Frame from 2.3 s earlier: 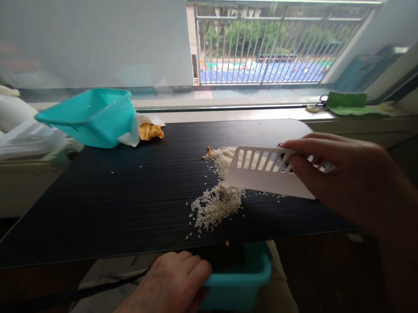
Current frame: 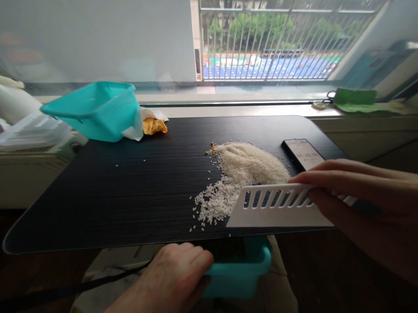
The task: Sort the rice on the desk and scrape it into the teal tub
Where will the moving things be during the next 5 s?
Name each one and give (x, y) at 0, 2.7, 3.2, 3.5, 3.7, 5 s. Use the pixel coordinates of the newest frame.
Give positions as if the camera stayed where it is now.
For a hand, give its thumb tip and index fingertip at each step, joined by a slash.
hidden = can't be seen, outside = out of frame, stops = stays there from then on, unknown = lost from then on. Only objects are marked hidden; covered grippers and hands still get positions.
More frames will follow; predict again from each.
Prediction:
white slotted plastic scraper: (284, 206) (196, 195) (204, 217) (215, 193) (258, 193) (264, 192)
pile of white rice: (240, 174) (253, 160) (254, 163) (251, 161) (248, 169) (248, 170)
right hand: (310, 192)/(292, 187) (217, 202)/(205, 203) (235, 219)/(221, 223) (276, 192)/(254, 185) (320, 197)/(301, 182) (295, 200)/(276, 185)

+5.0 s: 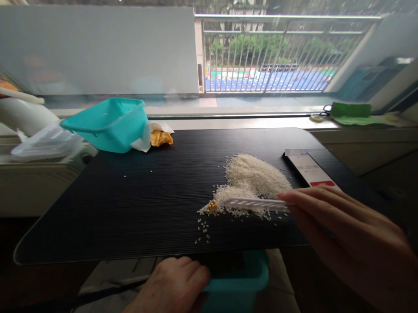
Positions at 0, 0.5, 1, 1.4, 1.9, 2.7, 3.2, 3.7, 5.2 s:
white slotted plastic scraper: (268, 205) (270, 207) (276, 213) (277, 215) (274, 217) (259, 198) (257, 199) (251, 213) (223, 242)
teal tub with green beans: hidden hidden (226, 281) (226, 280) (224, 280) (221, 280) (219, 281) (218, 281) (198, 284)
right hand: (297, 214)/(278, 200) (302, 213)/(285, 199) (314, 220)/(295, 204) (313, 217)/(295, 206) (313, 221)/(292, 208) (286, 195)/(269, 187) (281, 194)/(263, 186) (278, 205)/(258, 199) (247, 229)/(234, 233)

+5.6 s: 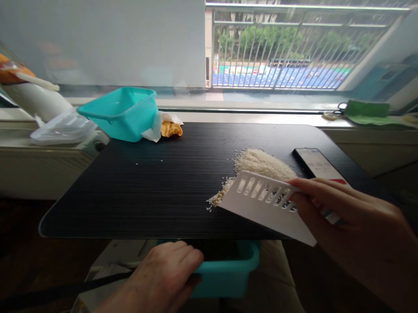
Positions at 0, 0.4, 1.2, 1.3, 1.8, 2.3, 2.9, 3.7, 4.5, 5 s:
white slotted plastic scraper: (273, 203) (268, 197) (260, 220) (271, 201) (271, 191) (270, 189) (269, 201) (249, 208) (270, 184) (270, 189)
right hand: (296, 196)/(285, 185) (290, 188)/(275, 179) (287, 209)/(270, 202) (301, 195)/(286, 185) (295, 181)/(278, 176) (299, 178)/(280, 172) (298, 190)/(280, 182) (275, 201)/(259, 192) (289, 173)/(273, 168) (296, 176)/(277, 169)

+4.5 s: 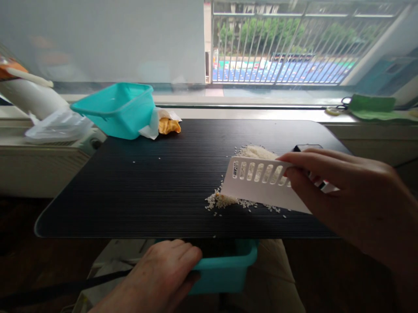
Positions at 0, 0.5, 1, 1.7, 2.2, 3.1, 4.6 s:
white slotted plastic scraper: (271, 183) (271, 188) (269, 189) (273, 198) (261, 199) (290, 181) (269, 188)
pile of white rice: (256, 154) (256, 154) (256, 154) (256, 154) (256, 154) (241, 182) (254, 155)
right hand: (292, 171)/(275, 165) (299, 174)/(279, 166) (290, 173)/(276, 169) (304, 190)/(289, 181) (289, 188)/(272, 180) (317, 176)/(303, 165) (296, 177)/(280, 171)

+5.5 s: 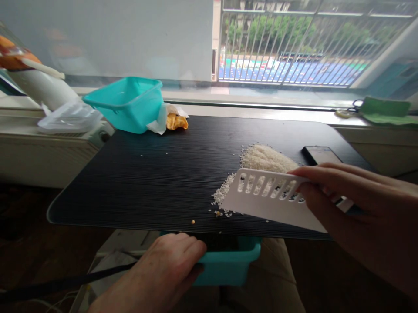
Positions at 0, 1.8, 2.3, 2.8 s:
white slotted plastic scraper: (278, 197) (276, 163) (181, 151) hidden
teal tub with green beans: (218, 259) hidden hidden (190, 170)
pile of white rice: (264, 161) (250, 190) (275, 175) (275, 175)
right hand: (306, 188)/(287, 180) (305, 147)/(295, 140) (209, 141)/(198, 143) (319, 115)/(294, 92)

